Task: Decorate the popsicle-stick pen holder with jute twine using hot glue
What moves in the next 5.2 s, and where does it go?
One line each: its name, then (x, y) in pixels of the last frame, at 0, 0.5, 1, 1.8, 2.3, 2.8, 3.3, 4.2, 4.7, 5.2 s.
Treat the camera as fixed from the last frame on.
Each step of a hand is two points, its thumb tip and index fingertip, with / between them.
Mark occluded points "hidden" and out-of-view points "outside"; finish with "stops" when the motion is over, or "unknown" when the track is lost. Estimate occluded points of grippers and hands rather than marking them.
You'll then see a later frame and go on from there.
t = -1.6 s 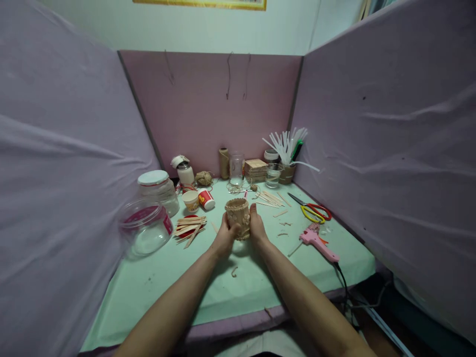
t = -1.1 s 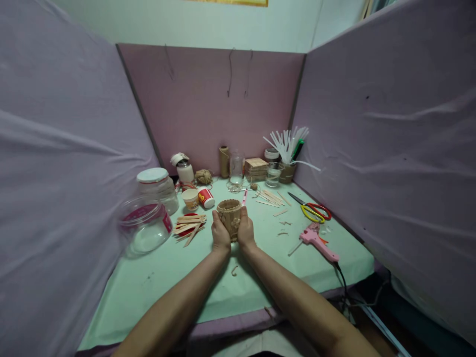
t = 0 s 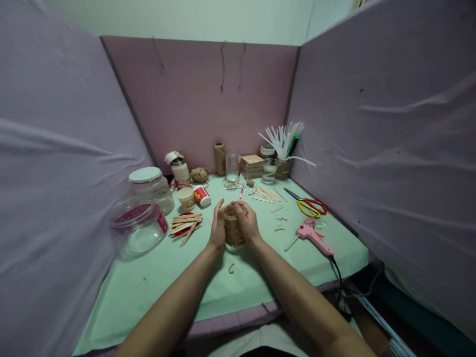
twine-wrapped pen holder: (233, 226) (232, 213) (231, 209) (237, 205) (224, 209) (222, 193) (230, 188) (223, 185) (231, 183) (233, 182)
pink pen: (241, 192) (241, 192) (241, 192) (241, 192) (241, 192) (240, 197) (244, 155) (226, 173) (231, 170) (234, 172)
left hand: (222, 207)/(224, 200) (233, 215)/(235, 206) (207, 199)/(231, 198) (209, 199)/(228, 198) (232, 211)/(225, 200) (233, 195)/(217, 184) (237, 194)/(226, 182) (231, 189)/(219, 179) (238, 186)/(227, 175) (240, 186)/(229, 175)
right hand: (236, 203)/(233, 203) (256, 192)/(244, 195) (237, 205)/(232, 202) (247, 199)/(237, 201) (250, 194)/(248, 196) (240, 191)/(244, 189) (239, 159)/(239, 161) (244, 183)/(242, 183) (247, 162)/(247, 164) (231, 172)/(232, 173)

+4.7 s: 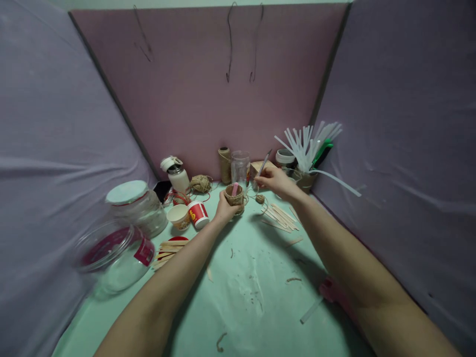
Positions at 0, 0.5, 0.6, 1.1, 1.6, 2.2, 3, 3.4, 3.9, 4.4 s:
slim gray pen: (262, 169) (257, 173) (256, 174) (251, 178) (240, 186) stops
pink hot glue gun: (332, 293) (332, 293) (332, 293) (332, 293) (332, 293) (332, 293) (345, 293) (350, 298) (373, 312) (357, 268)
red and yellow scissors: (336, 238) (336, 238) (336, 238) (336, 238) (336, 238) (336, 238) (336, 238) (336, 238) (340, 239) (319, 210)
left hand: (244, 207)/(231, 190) (246, 205)/(235, 189) (247, 205)/(235, 189) (247, 208)/(232, 190) (245, 215)/(226, 194) (228, 325)/(231, 293) (218, 321)/(220, 302) (250, 301)/(255, 288) (337, 246)/(350, 247) (324, 221)/(322, 223)
right hand: (256, 177)/(257, 180) (236, 187)/(237, 189) (237, 187)/(238, 189) (260, 171)/(258, 175) (242, 181)/(239, 182) (331, 255)/(322, 236) (344, 309)/(351, 292) (352, 306)/(352, 297) (386, 325)/(377, 307) (366, 275)/(361, 262)

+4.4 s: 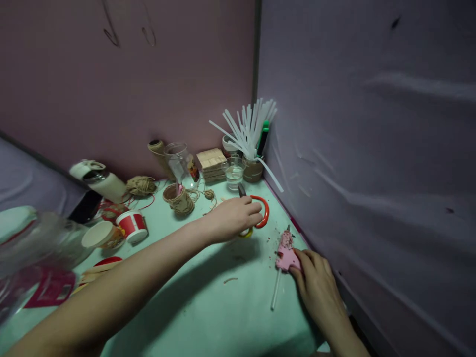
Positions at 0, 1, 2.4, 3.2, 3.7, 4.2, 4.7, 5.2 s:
red and yellow scissors: (251, 210) (171, 231) (154, 214) stops
beige paper cup: (104, 237) (104, 237) (96, 246) (97, 249) (88, 249) (102, 231) (96, 236) (96, 236)
red paper cup: (132, 226) (132, 226) (132, 233) (159, 236) (162, 231) (173, 243) (179, 258) (180, 261)
small bunch of popsicle sticks: hidden hidden hidden (125, 236) (140, 225) (159, 255) (166, 271) (157, 280)
left hand: (252, 224)/(252, 225) (167, 244)/(170, 246) (104, 254)/(76, 245) (103, 251)/(60, 240) (98, 250)/(59, 241) (118, 230)/(82, 225) (124, 292)/(111, 269) (147, 286)/(158, 278)
right hand: (293, 265)/(292, 251) (206, 323)/(204, 313) (120, 244)/(134, 228) (139, 254)/(150, 233) (139, 256)/(151, 234) (150, 264)/(155, 241) (164, 277)/(163, 253) (165, 281)/(162, 261)

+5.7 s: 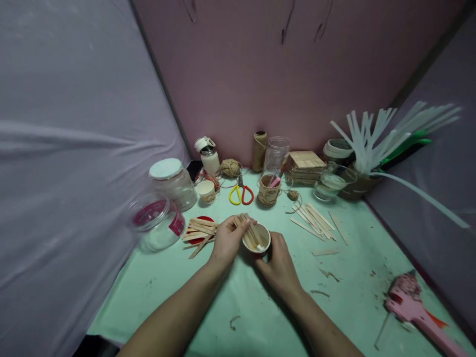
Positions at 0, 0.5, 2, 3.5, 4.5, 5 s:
red paper cup: (257, 241) (256, 240) (215, 218) (223, 193) (219, 193) (218, 194)
small bunch of popsicle sticks: (250, 232) (250, 232) (205, 213) (218, 187) (217, 186) (214, 187)
left hand: (252, 218)/(251, 220) (251, 216)/(249, 210) (220, 220)/(203, 208) (233, 196)/(216, 184) (230, 198)/(215, 185) (230, 200)/(207, 187)
right hand: (258, 252)/(259, 235) (259, 253)/(259, 235) (222, 233)/(217, 213) (299, 315)/(292, 313) (278, 309)/(288, 275) (305, 307)/(302, 313)

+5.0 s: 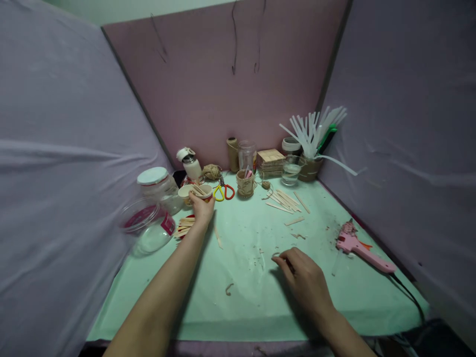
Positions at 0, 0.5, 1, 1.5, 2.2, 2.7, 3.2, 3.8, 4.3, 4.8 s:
red and yellow scissors: (223, 189) (223, 189) (221, 192) (225, 196) (248, 230) (242, 236) (242, 236) (241, 236) (241, 236) (243, 243)
clear plastic jar with pink label: (147, 226) (147, 226) (147, 226) (147, 226) (147, 226) (147, 226) (170, 232) (200, 241) (214, 256) (224, 259)
left hand: (213, 197)/(192, 189) (216, 205)/(199, 192) (228, 241)/(229, 228) (223, 243)/(226, 233) (211, 239)/(214, 231) (159, 232)/(107, 237) unknown
right hand: (278, 256)/(278, 264) (255, 222)/(253, 227) (221, 198)/(223, 195) (218, 201)/(223, 193) (245, 240)/(248, 227) (247, 244)/(243, 234) (247, 244)/(244, 235) (246, 242)/(245, 235) (242, 240)/(241, 235) (236, 275)/(232, 227)

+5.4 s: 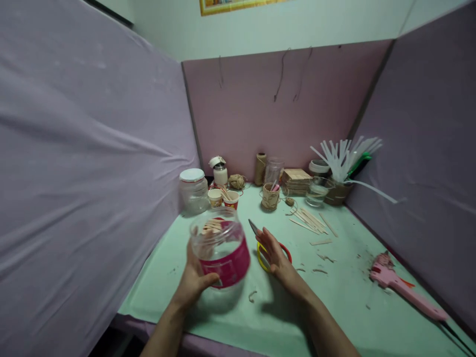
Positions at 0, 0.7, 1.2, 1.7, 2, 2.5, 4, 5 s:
red and yellow scissors: (269, 249) (269, 249) (269, 249) (269, 249) (269, 249) (269, 249) (276, 229) (280, 234)
beige paper cup: (215, 197) (215, 197) (215, 197) (215, 197) (215, 197) (212, 194) (263, 226) (261, 232)
clear plastic jar with pink label: (221, 249) (171, 226) (173, 226) (171, 227) (171, 227) (171, 227) (176, 227) (176, 227)
left hand: (216, 274)/(196, 228) (189, 243)/(140, 229) (191, 242)/(149, 224) (186, 241)/(147, 229) (185, 241)/(148, 229) (185, 241)/(150, 228) (216, 236)/(214, 241) (270, 244)/(254, 217)
right hand: (273, 267)/(262, 227) (222, 223)/(220, 216) (194, 193)/(191, 185) (198, 181)/(190, 170) (198, 176)/(195, 172) (212, 192)/(212, 193) (270, 225)/(267, 228) (308, 228)/(308, 227)

